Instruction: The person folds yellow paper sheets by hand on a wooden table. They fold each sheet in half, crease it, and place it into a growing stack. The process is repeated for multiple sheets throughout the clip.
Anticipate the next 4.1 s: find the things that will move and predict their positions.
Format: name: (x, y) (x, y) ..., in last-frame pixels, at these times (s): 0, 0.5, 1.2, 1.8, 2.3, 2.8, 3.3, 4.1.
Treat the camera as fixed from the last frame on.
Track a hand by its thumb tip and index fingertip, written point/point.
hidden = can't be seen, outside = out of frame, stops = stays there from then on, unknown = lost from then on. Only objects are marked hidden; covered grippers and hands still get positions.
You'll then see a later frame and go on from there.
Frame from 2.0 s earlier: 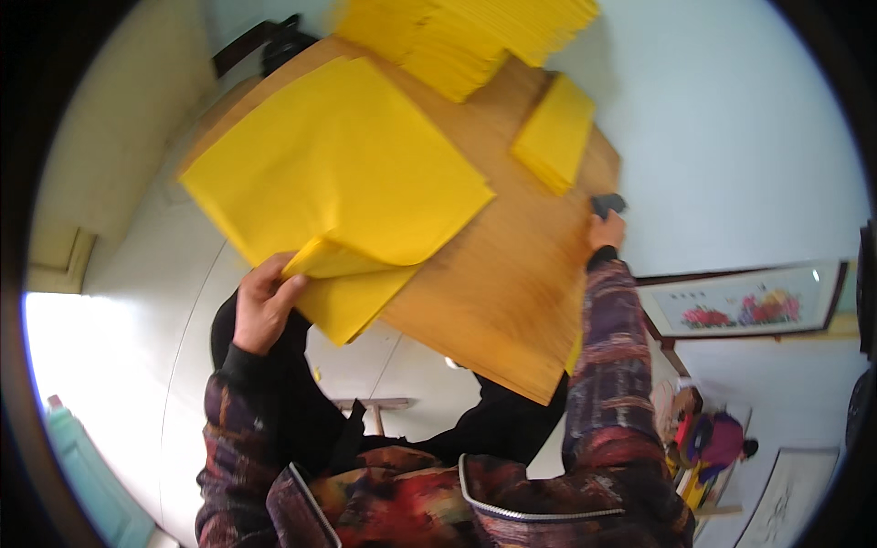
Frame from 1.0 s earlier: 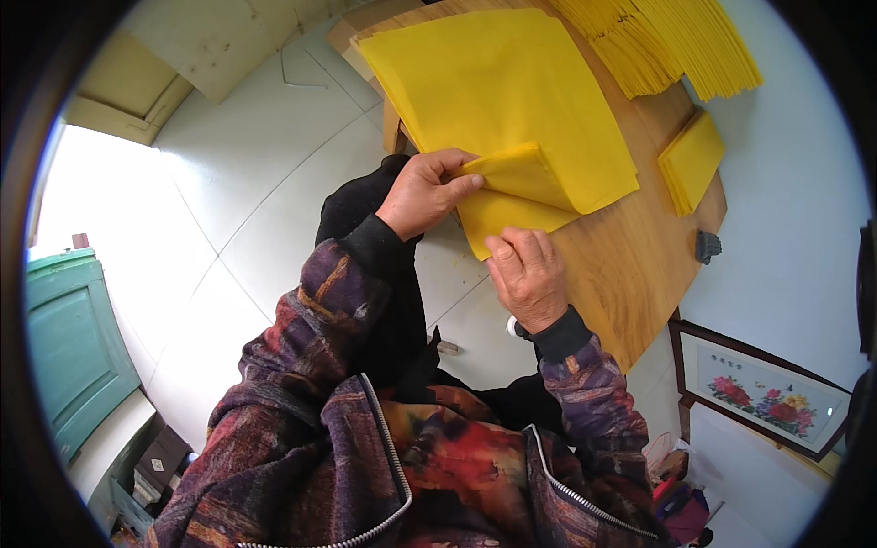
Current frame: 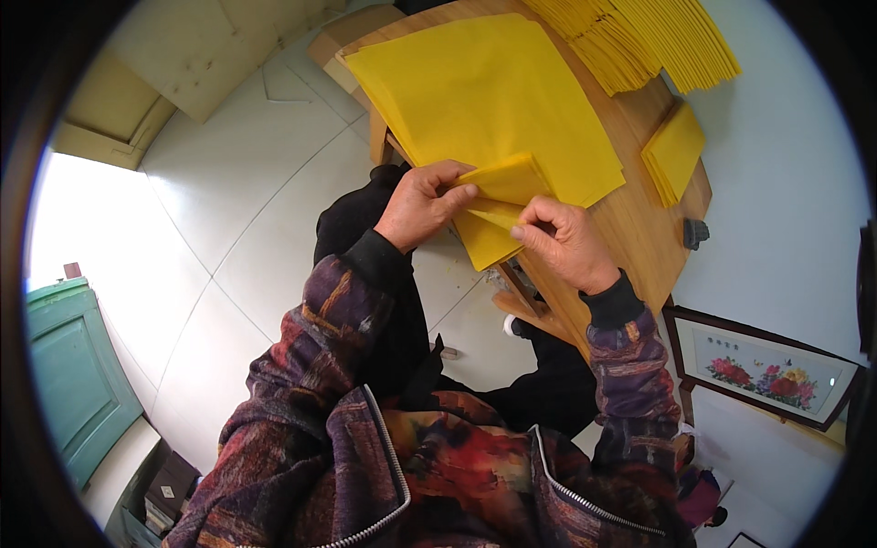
right hand: (514, 229)/(527, 233) (507, 262)/(511, 254) (495, 263)/(491, 251) (498, 253)/(510, 250) (524, 198)/(538, 202) (495, 264)/(494, 251) (497, 261)/(493, 249) (503, 237)/(511, 236)

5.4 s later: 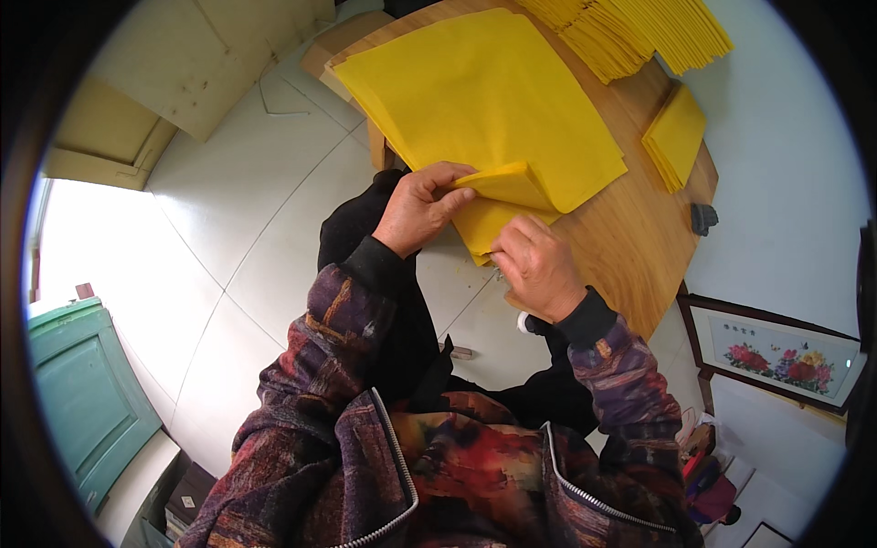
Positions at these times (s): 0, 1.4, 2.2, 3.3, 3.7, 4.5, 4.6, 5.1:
batch of yellow paper sheets: (482, 112) (492, 106) (581, 187) (615, 241) (616, 245) (594, 240) (591, 245) (577, 244)
stack of flat yellow paper: (478, 238) (478, 238) (463, 76) (442, 79) (468, 76) (470, 68) stops
left hand: (472, 194)/(473, 181) (462, 205)/(468, 190) (415, 154)/(383, 99) (376, 133)/(344, 102) (415, 123)/(396, 79) (507, 195)/(504, 165) (505, 207)/(500, 181) (536, 156)/(523, 139)
right hand: (498, 254)/(506, 252) (518, 216)/(522, 187) (595, 288)/(604, 283) (621, 330)/(628, 328) (611, 330)/(621, 323) (629, 299)/(641, 291) (631, 301)/(642, 293) (633, 287)/(643, 288)

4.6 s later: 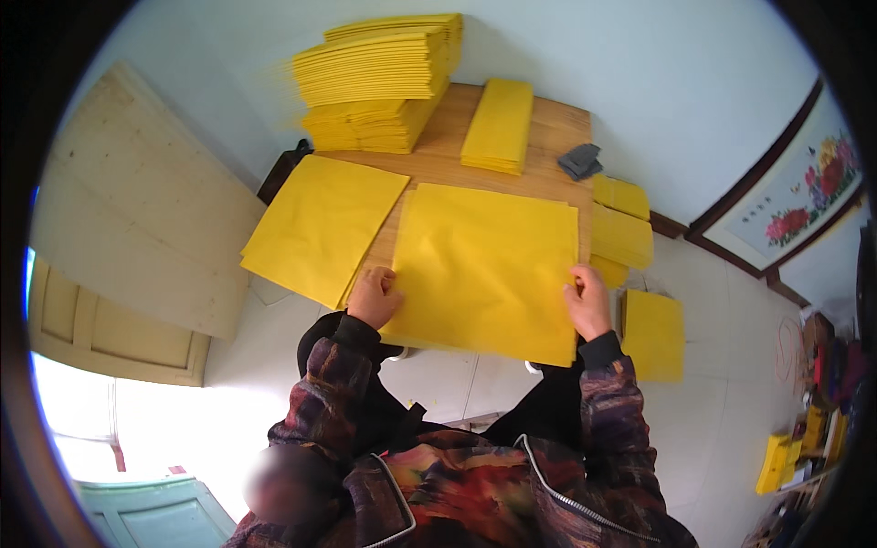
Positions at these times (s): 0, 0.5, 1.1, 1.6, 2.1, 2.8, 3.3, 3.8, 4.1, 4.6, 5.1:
left hand: (398, 291)/(389, 276) (409, 240)/(397, 235) (400, 238)/(394, 237) (412, 229)/(403, 223) (414, 218)/(400, 203) (411, 197)/(403, 196) (409, 198)/(403, 199) (410, 200)/(403, 200) (415, 199)/(405, 198) stops
right hand: (565, 286)/(572, 272) (563, 273)/(576, 267) (561, 269)/(572, 266) (562, 267)/(579, 253) (561, 268)/(579, 252) (558, 265)/(576, 255) (560, 268)/(573, 263) (562, 270)/(572, 267) (559, 265)/(568, 255) (557, 271)/(566, 255) (556, 280)/(566, 266)

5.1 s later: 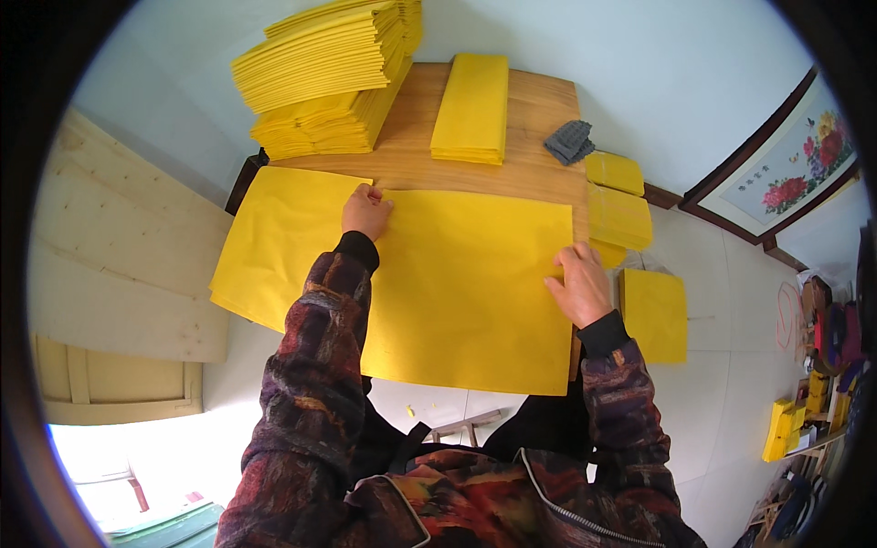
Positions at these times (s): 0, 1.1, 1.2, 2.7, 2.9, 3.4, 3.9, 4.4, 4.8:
batch of yellow paper sheets: (470, 288) (472, 285) (472, 286) (465, 263) (465, 263) (461, 263) (461, 263) (465, 264) (471, 269)
left hand: (391, 202)/(377, 199) (464, 311)/(462, 268) (464, 313)/(462, 269) (377, 343)/(373, 342) (385, 333)/(392, 339) (393, 333)/(400, 343) (394, 335)/(398, 343) (390, 332)/(397, 342) (382, 331)/(388, 349)
right hand: (550, 281)/(561, 265) (514, 324)/(516, 303) (515, 328)/(517, 306) (467, 326)/(467, 303) (432, 310)/(426, 288) (428, 315)/(419, 294) (425, 325)/(415, 303) (424, 335)/(416, 313) (471, 349)/(469, 323)

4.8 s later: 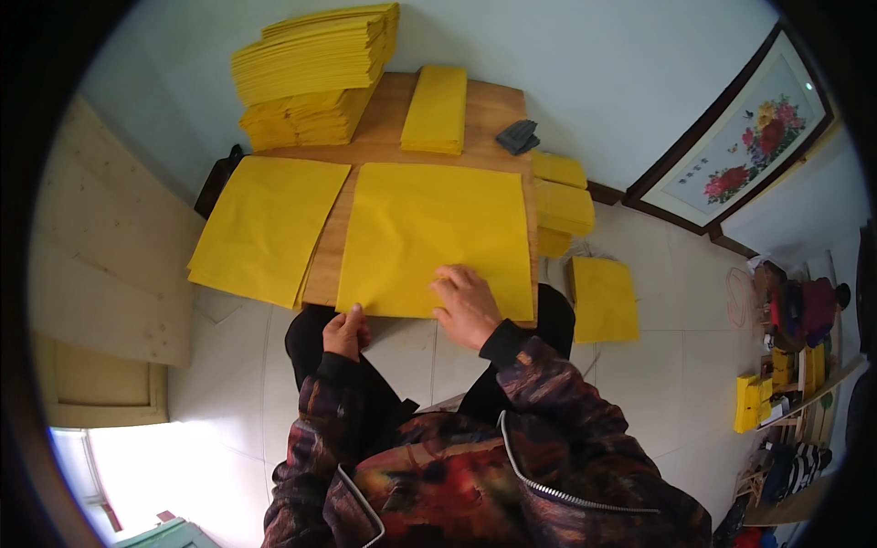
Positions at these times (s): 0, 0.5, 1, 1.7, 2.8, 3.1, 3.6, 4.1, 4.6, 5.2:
left hand: (356, 302)/(361, 321) (371, 316)/(373, 322) (366, 309)/(368, 322) (363, 301)/(366, 317) (358, 304)/(359, 323) (416, 346)/(403, 284) (436, 349)/(421, 284) (411, 341)/(408, 282) (399, 312)/(408, 284) (401, 306)/(402, 294)
right hand: (440, 309)/(437, 284) (415, 318)/(403, 286) unknown

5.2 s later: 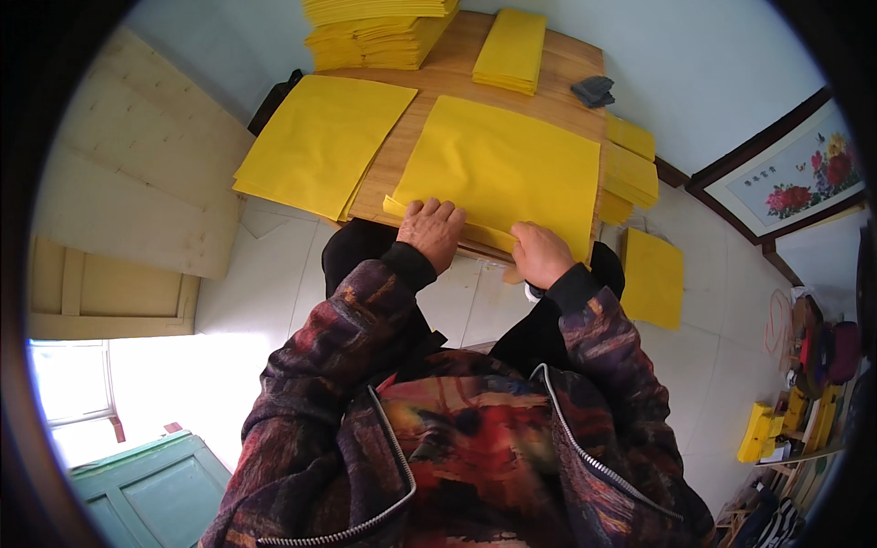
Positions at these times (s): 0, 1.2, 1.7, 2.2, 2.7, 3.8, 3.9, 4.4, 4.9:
batch of yellow paper sheets: (500, 181) (494, 192) (491, 199) (486, 217) (481, 234) (460, 280) (460, 273) (447, 278) (443, 273)
left hand: (451, 235)/(453, 224) (460, 252)/(457, 227) (459, 251)/(464, 222) (453, 256)/(465, 222) (457, 248)/(461, 224) (433, 281)/(446, 254) (435, 277)/(449, 248) (428, 292)/(439, 270) (423, 290)/(430, 268)
right hand: (516, 246)/(516, 240) (494, 254)/(502, 237) (499, 257)/(503, 237) (499, 271)/(500, 246) (497, 273)/(505, 246) (493, 317)/(495, 291) (491, 317)/(491, 289) (489, 306)/(499, 267) (486, 311)/(496, 277)

